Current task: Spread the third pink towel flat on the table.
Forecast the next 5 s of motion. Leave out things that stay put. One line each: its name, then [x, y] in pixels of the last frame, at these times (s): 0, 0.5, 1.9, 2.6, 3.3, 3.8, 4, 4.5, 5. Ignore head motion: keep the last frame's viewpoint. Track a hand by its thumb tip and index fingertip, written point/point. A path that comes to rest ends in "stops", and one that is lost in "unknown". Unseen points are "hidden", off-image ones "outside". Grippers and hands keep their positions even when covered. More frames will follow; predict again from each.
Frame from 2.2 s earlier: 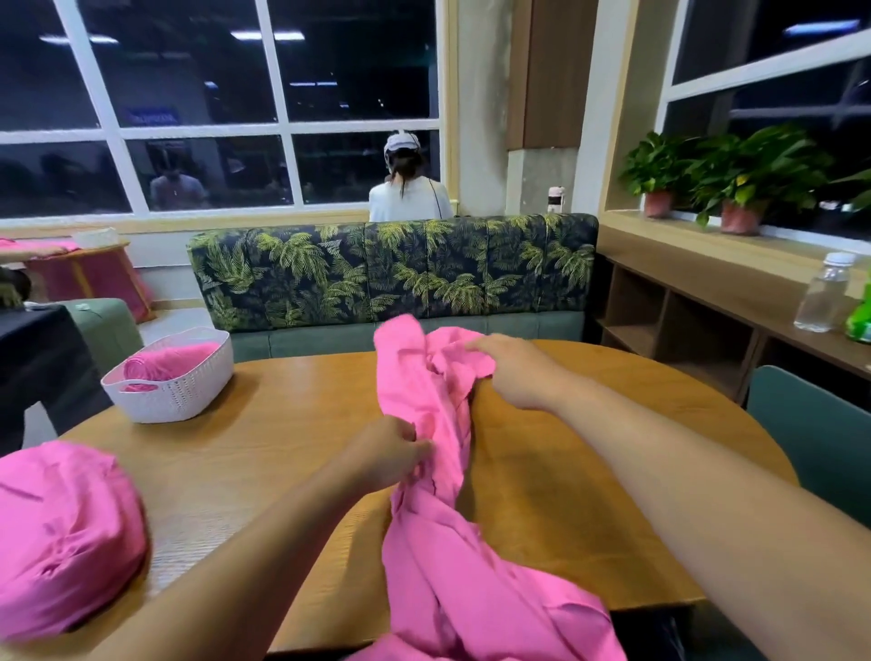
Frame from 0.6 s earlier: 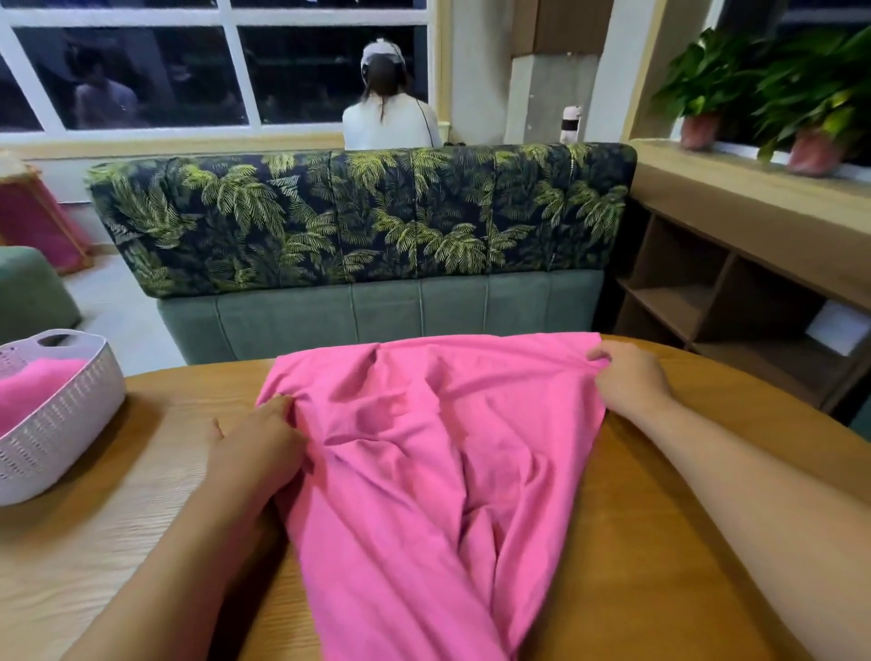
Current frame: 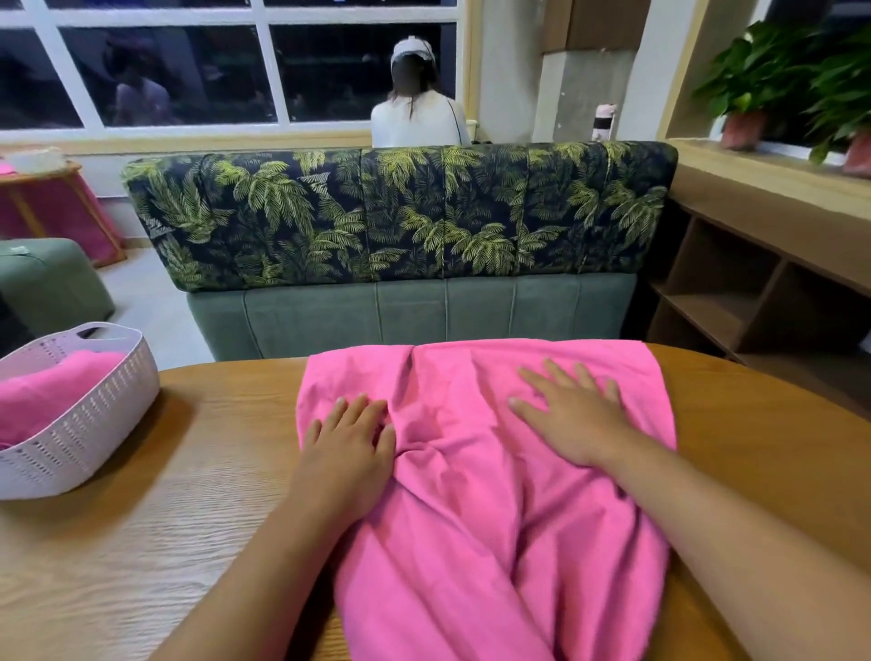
large pink towel: [490, 497] [520, 492] [510, 435] [491, 441] [487, 436] [481, 447] [482, 444] [488, 440] [493, 447]
left hand: [388, 423]/[385, 399] [328, 408]/[295, 396] [425, 364]/[418, 378] [410, 347]/[402, 358] [321, 344]/[330, 348] [340, 362]/[354, 373] [341, 344]/[358, 356] [319, 359]/[333, 343] [284, 384]/[268, 355]
right hand: [508, 398]/[519, 365] [557, 397]/[544, 371] [433, 330]/[432, 339] [428, 334]/[419, 348] [441, 327]/[446, 346] [419, 387]/[427, 389] [417, 374]/[426, 379] [422, 346]/[424, 359] [433, 356]/[426, 352]

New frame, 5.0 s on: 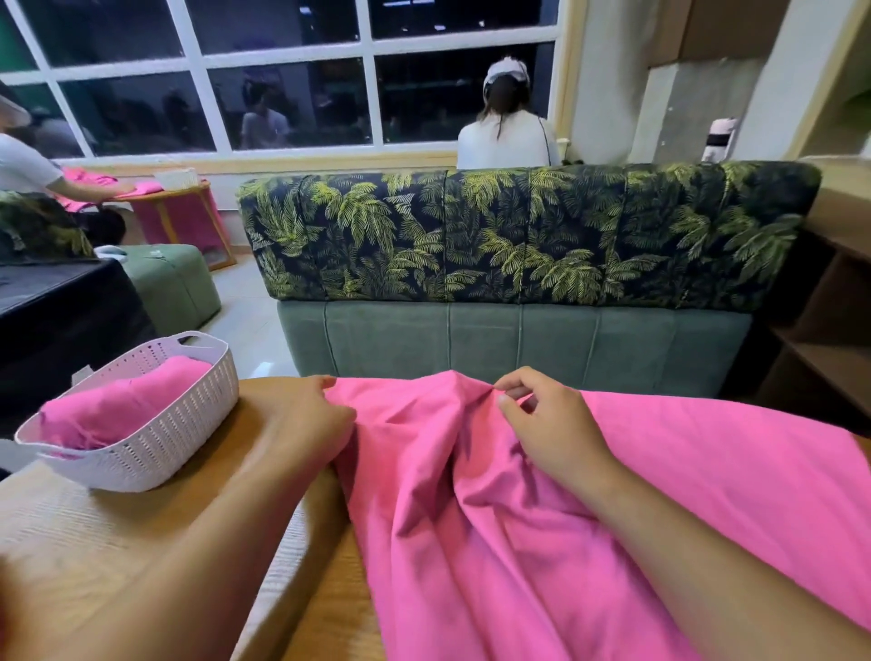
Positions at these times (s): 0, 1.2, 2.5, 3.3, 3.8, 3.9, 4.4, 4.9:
large pink towel: [565, 518] outside outside outside outside outside outside outside
left hand: [346, 412]/[335, 379] outside/[335, 626] [240, 623]/[253, 560] outside/[357, 578] outside outside outside outside
right hand: [502, 400]/[495, 395] outside outside outside outside outside outside outside

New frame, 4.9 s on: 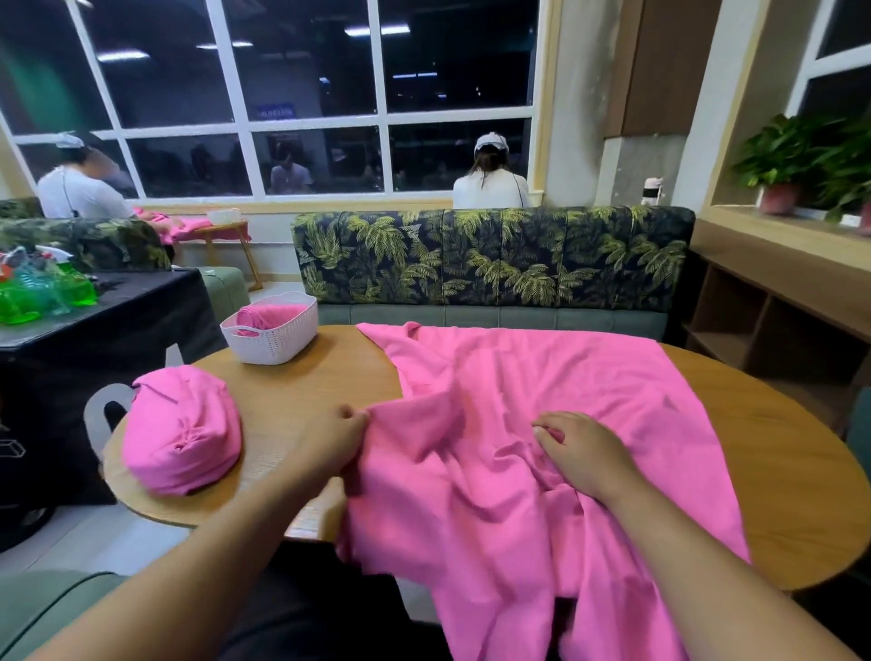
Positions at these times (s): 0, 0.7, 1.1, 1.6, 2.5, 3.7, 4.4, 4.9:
large pink towel: [533, 470] [494, 467] [479, 444] [474, 461] [491, 440] [494, 432] [496, 428] [488, 428]
left hand: [361, 413]/[358, 433] [376, 435]/[371, 415] [375, 391]/[366, 373] [374, 415]/[367, 407] [367, 443]/[355, 415] [365, 448]/[357, 422] [227, 438]/[241, 432] [302, 455]/[308, 431]
right hand: [540, 429]/[535, 431] [546, 424]/[551, 405] [547, 388]/[554, 373] [578, 417]/[592, 397] [591, 461]/[605, 427] [526, 482]/[538, 440] [425, 479]/[437, 437] [425, 478]/[438, 437]

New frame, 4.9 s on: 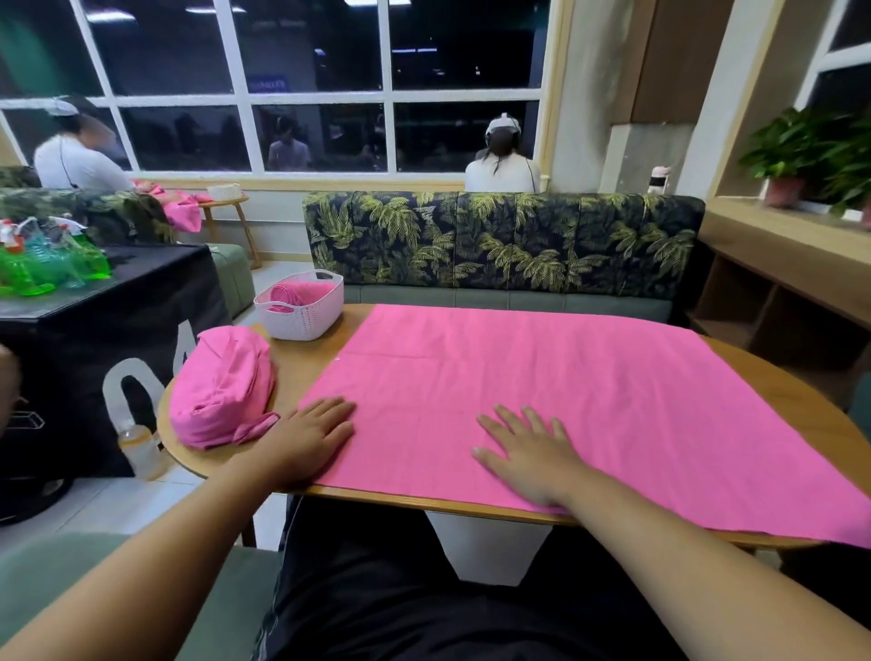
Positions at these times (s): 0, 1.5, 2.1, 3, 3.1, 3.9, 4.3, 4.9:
large pink towel: [531, 402] [522, 407] [522, 403] [521, 386] [522, 386] [510, 384] [508, 383] [502, 394]
left hand: [355, 424]/[353, 403] [487, 368]/[482, 369] [493, 364]/[497, 349] [492, 339]/[499, 338] [491, 339]/[498, 339] [458, 315]/[451, 304] [417, 301]/[405, 299] [450, 354]/[445, 336]
right hand: [476, 446]/[481, 410] [548, 394]/[553, 376] [660, 371]/[676, 357] [607, 330]/[620, 321] [634, 327]/[650, 321] [544, 326]/[545, 313] [537, 324]/[544, 312] [509, 347]/[519, 332]

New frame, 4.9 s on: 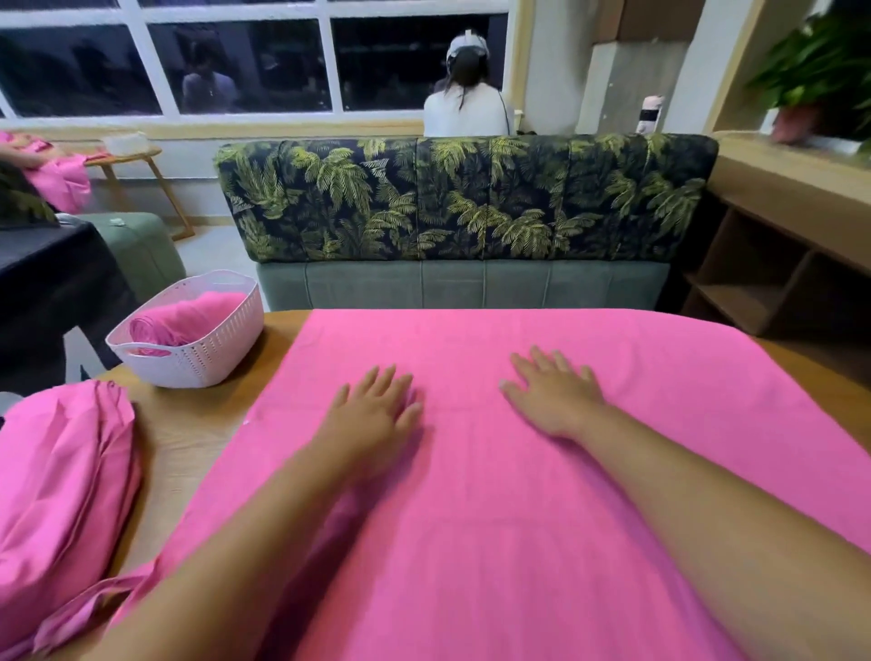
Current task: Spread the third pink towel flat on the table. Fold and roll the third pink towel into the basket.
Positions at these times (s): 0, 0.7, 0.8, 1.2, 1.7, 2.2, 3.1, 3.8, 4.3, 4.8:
large pink towel: [497, 457] [539, 499] [542, 505] [557, 527] [575, 556] [578, 550] [575, 520] [594, 534] [568, 513] [570, 581]
left hand: [418, 406]/[409, 372] [385, 476]/[357, 442] [428, 506]/[403, 456] [440, 619]/[408, 526] outside outside [315, 654]/[340, 635] [292, 636]/[299, 632] [339, 651]/[365, 596] [357, 600]/[359, 592]
right hand: [503, 383]/[512, 353] [743, 494]/[768, 453] [733, 520]/[751, 467] [749, 637]/[720, 550] outside outside outside/[812, 660] outside [832, 654]/[803, 639] [791, 628]/[841, 644]

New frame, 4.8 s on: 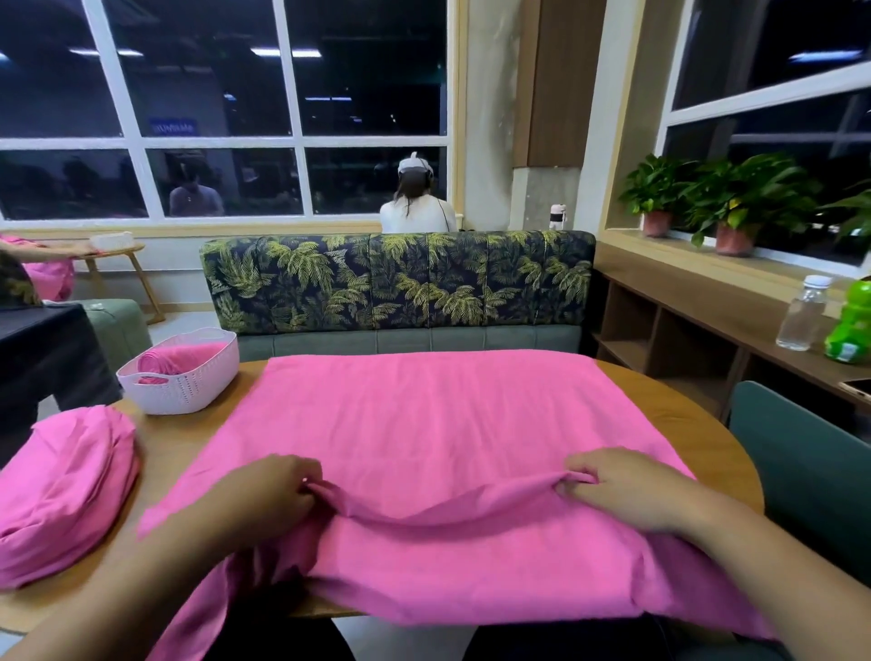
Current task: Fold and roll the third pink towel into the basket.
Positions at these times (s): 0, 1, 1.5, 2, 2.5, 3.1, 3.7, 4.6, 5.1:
large pink towel: [435, 477] [438, 523] [432, 519] [422, 487] [417, 423] [425, 424] [425, 425] [436, 451] [432, 474]
left hand: [302, 502]/[304, 504] [318, 614]/[341, 546] [286, 478]/[243, 471] [295, 440]/[265, 439] [328, 332]/[315, 338] [337, 361]/[330, 361] [335, 362]/[331, 363] [318, 398]/[318, 387] [300, 436]/[302, 422]
right hand: [556, 485]/[588, 496] [590, 582]/[618, 564] [587, 442]/[620, 452] [542, 413]/[573, 416] [526, 330]/[530, 336] [514, 348]/[518, 351] [500, 349]/[506, 343] [516, 379]/[523, 366] [531, 409]/[539, 394]

